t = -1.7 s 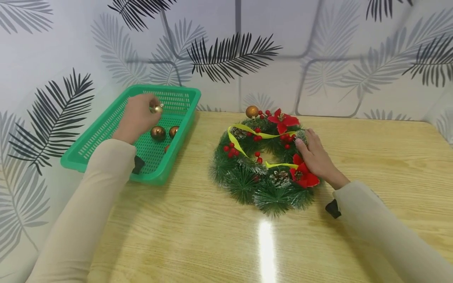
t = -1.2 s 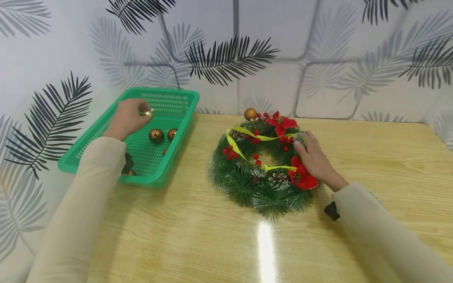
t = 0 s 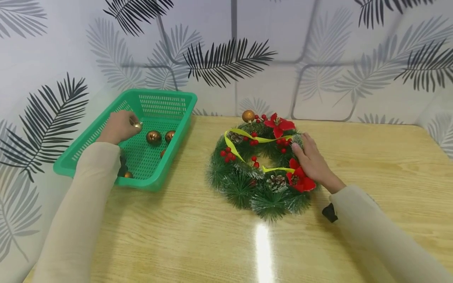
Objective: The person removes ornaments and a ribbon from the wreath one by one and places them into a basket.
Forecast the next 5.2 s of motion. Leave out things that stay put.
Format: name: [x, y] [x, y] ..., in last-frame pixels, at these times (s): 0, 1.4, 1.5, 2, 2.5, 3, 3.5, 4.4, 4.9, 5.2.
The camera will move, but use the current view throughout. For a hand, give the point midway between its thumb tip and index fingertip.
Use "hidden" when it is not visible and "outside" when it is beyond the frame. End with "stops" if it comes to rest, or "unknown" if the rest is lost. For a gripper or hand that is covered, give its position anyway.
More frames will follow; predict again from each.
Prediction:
small shiny gold ball ornament: [137, 126] hidden hidden hidden hidden hidden [136, 162] stops
left hand: [147, 127] [160, 116] [162, 116] [174, 113] [192, 113] [206, 114] [222, 113] [242, 112] [251, 117] [250, 114]

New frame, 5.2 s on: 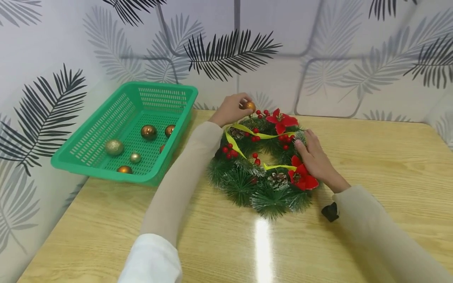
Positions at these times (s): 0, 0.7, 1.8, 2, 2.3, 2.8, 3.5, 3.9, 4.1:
orange ball ornament: [249, 108] [245, 102] [212, 91] [204, 90] [191, 90] [170, 94] [150, 104] [148, 111] [146, 114]
left hand: [252, 110] [248, 104] [217, 95] [210, 93] [198, 93] [180, 95] [163, 104] [160, 111] [159, 114]

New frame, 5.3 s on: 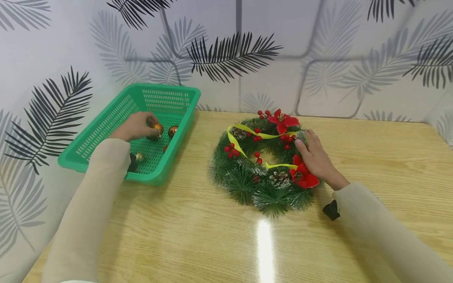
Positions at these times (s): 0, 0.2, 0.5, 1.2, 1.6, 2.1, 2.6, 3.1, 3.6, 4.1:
left hand: [166, 129] [165, 129] [166, 128] [168, 122] [171, 113] [183, 104] [197, 102] [215, 106] [238, 111] [258, 117]

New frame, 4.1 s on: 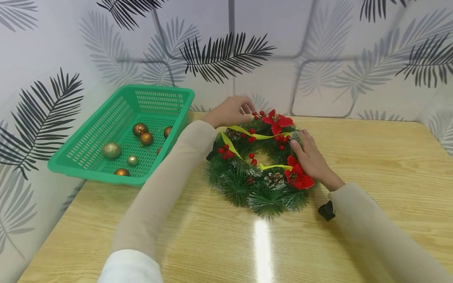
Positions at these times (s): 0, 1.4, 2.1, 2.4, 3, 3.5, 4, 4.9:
yellow ribbon: [255, 136] [258, 139] [259, 132] [259, 125] [252, 102] [243, 83] [221, 67] [179, 71]
left hand: [252, 118] [258, 137] [253, 131] [253, 123] [246, 103] [236, 84] [214, 68] [171, 71]

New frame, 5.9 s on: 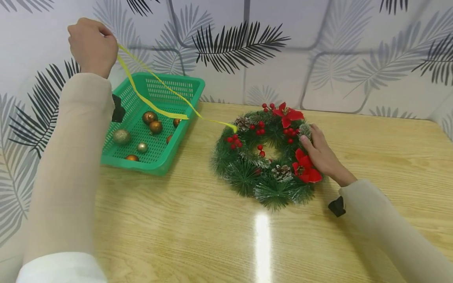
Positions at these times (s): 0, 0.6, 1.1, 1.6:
yellow ribbon: [131, 69] [113, 83] [147, 115] [168, 120]
left hand: [119, 44] [89, 60] [134, 85] [171, 106]

